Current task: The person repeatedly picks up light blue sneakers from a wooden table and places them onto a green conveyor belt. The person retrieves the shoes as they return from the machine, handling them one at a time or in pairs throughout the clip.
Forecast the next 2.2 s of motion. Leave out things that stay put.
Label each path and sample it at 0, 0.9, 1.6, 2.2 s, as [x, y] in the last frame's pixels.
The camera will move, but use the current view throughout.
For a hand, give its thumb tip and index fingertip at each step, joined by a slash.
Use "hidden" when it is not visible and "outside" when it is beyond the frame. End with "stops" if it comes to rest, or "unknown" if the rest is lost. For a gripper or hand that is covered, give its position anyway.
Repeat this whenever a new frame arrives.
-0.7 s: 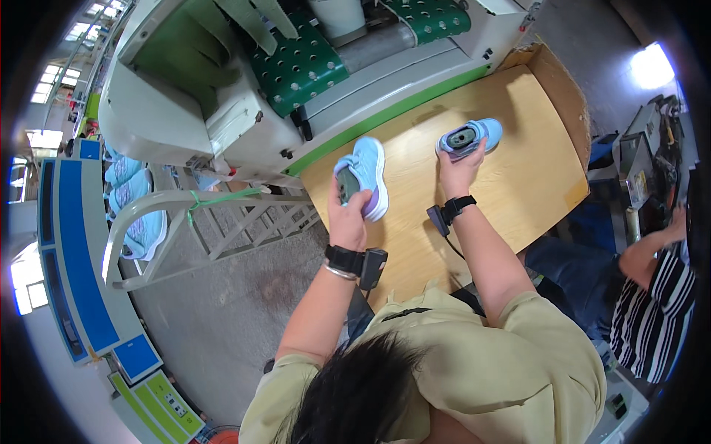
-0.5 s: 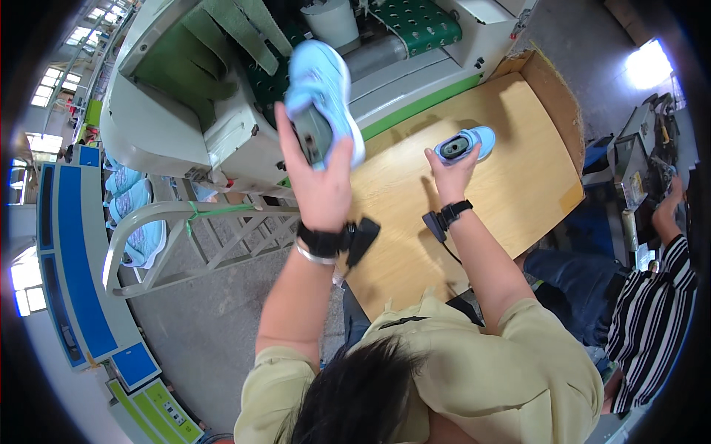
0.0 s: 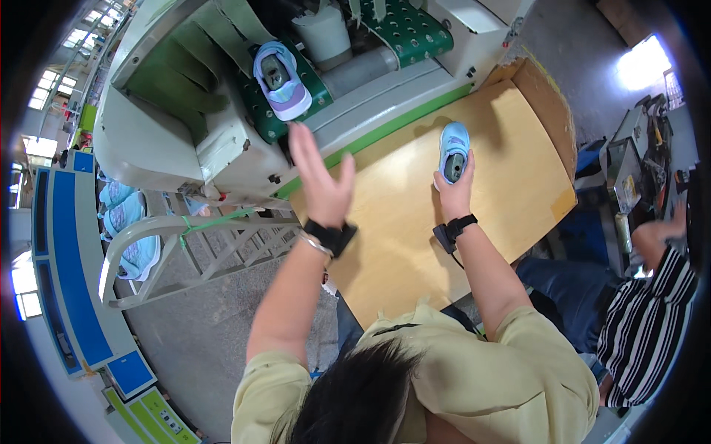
light blue sneaker: [453, 152] [376, 12] [375, 3] [375, 3]
light blue sneaker: hidden [388, 164] [385, 195] [389, 197]
left hand: [350, 157]/[301, 124] [373, 265]/[344, 227] [377, 259]/[348, 220] [366, 283]/[356, 224]
right hand: [441, 174]/[469, 152] [382, 33]/[383, 4] [392, 227]/[406, 193] [405, 303]/[428, 263]

